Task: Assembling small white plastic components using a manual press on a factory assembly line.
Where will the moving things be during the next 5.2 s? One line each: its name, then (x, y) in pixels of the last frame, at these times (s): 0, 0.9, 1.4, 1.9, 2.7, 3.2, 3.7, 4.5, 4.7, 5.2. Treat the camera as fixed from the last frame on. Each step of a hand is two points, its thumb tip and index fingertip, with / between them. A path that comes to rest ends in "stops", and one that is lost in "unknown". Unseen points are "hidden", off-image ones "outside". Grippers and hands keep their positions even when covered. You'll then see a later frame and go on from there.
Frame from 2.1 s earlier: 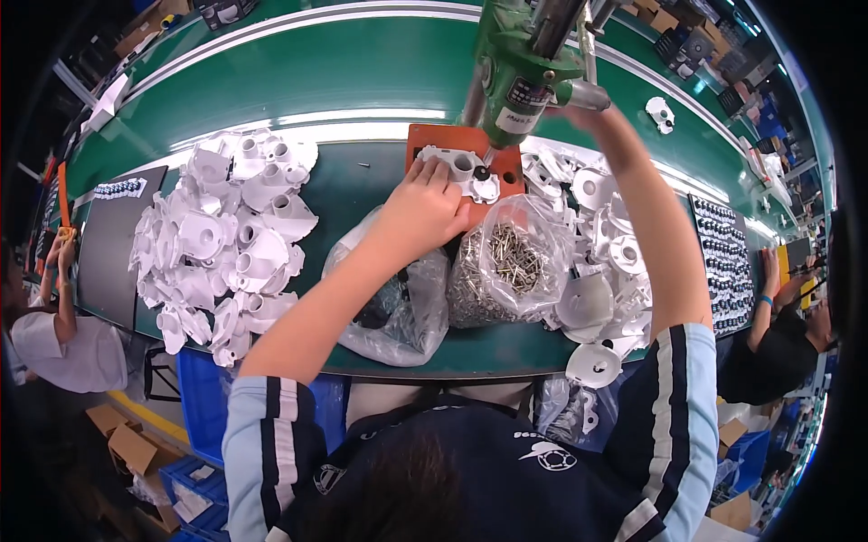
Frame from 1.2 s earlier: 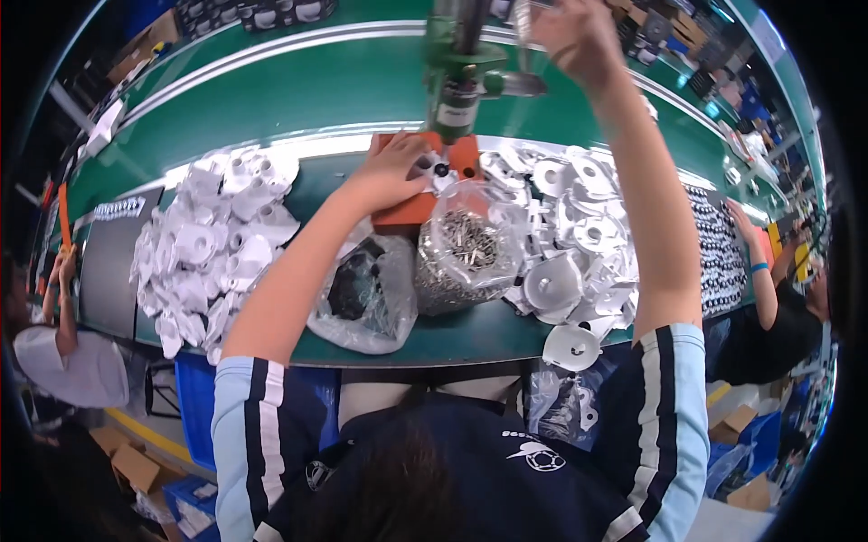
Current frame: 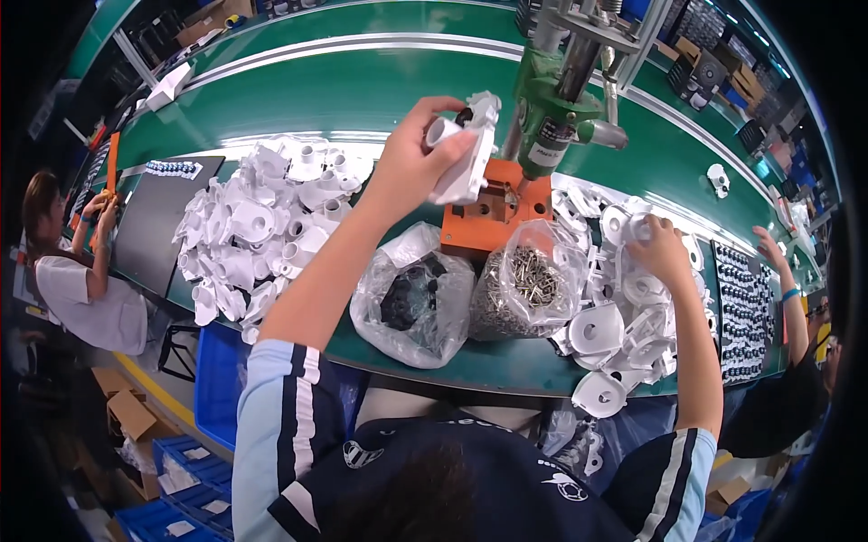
white plastic housing with black knob: (461, 149) (419, 253) (424, 334) (417, 425) (401, 378) (417, 379) (453, 407) (476, 404) (484, 399) (467, 388)
white plastic cover with hole: (477, 156) (437, 257) (433, 318) (432, 428) (460, 409) (470, 414) (467, 418) hidden hidden hidden
left hand: (471, 139)/(461, 109) (415, 221)/(438, 214) (421, 322)/(407, 319) (401, 414)/(398, 409) (429, 373)/(417, 347) (423, 345)/(432, 350) (455, 395)/(458, 375) (469, 413)/(469, 377) (461, 418)/(438, 358) (454, 393)/(458, 354)
right hand: (635, 245)/(649, 221) (637, 237)/(653, 206) (437, 359)/(435, 285) (423, 431)/(415, 397) (477, 403)/(442, 374) (487, 413)/(462, 367) (464, 411)/(464, 362) (476, 421)/(476, 353) (492, 414)/(486, 340) (510, 396)/(527, 354)

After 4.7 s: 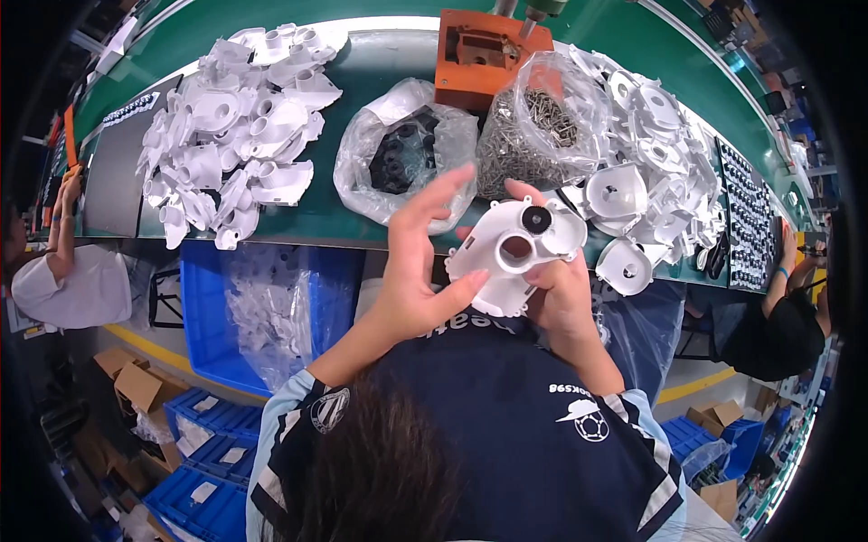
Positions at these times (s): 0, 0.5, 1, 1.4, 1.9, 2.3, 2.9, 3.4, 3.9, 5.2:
white plastic housing with black knob: (515, 253) (490, 246) (487, 235) (472, 241) (420, 219) (385, 225) (386, 161) (494, 52) (499, 55) (508, 53)
left hand: (490, 279)/(457, 193) (475, 252)/(472, 206) (476, 264)/(474, 196) (470, 260)/(466, 220) (402, 229)/(391, 195) (367, 228)/(360, 191) (354, 164)/(344, 129) (494, 36)/(498, 26) (469, 42)/(482, 23) (495, 95)/(517, 52)
right hand: (526, 275)/(506, 186) (546, 250)/(567, 189) (513, 227)/(520, 213) (498, 229)/(504, 215) (620, 63)/(622, 63) (598, 59)/(599, 62) (560, 121)/(558, 105) (568, 125)/(569, 119) (618, 95)/(633, 90) (529, 64)/(530, 55)

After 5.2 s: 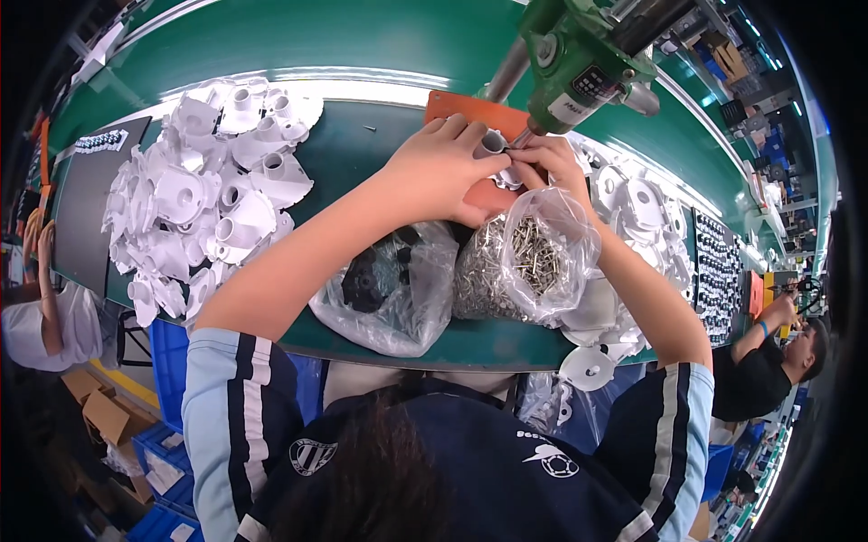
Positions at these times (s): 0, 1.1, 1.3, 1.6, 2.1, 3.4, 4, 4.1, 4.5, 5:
white plastic housing with black knob: (494, 154) (480, 152) (512, 159) (518, 163) (414, 164) (409, 226) (401, 49) (433, 27) stops
white plastic cover with hole: hidden hidden hidden hidden (376, 138) (377, 174) hidden hidden hidden hidden
metal press lever with red knob: hidden (654, 182) (671, 201) (643, 43) (632, 44) stops
white plastic cover with pegs: hidden hidden hidden hidden (599, 179) (615, 150) (633, 146) (636, 148) (665, 157) (657, 185)
left hand: (475, 203)/(504, 155) (459, 217)/(465, 169) (475, 211)/(487, 155) (487, 162)/(484, 114) (360, 99)/(412, 103) (359, 130)/(414, 159) (359, 37)/(364, 55) (352, 48)/(346, 50) (340, 87)/(343, 86) (306, 125)/(293, 111)
right hand: (514, 163)/(517, 152) (580, 248)/(610, 225) (589, 298)/(619, 276) (690, 10)/(646, 1) (598, 174)/(602, 160) (634, 148)/(635, 141) (657, 156)/(656, 141) (659, 160)/(659, 144) (682, 175)/(690, 145) (671, 213)/(665, 153)

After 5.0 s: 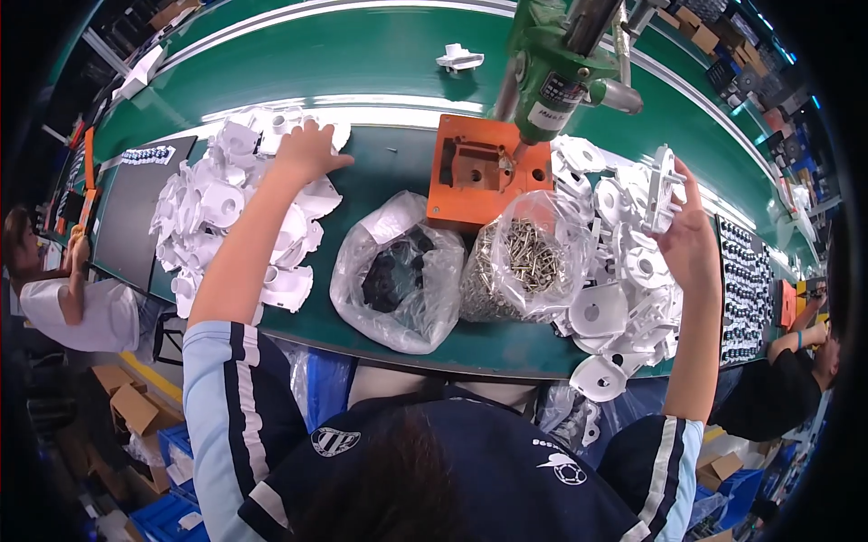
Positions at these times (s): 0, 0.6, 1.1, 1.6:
white plastic cover with pegs: (662, 190) (512, 255) (465, 328) (405, 247)
white plastic housing with tube: (312, 152) (411, 234) (436, 320) (378, 244)
left hand: (338, 147)/(326, 134) (357, 139)/(421, 157) (406, 331)/(434, 241) (385, 268)/(367, 231)
right hand: (676, 216)/(670, 157) (500, 312)/(528, 206) (431, 368)/(472, 280) (413, 374)/(437, 277)

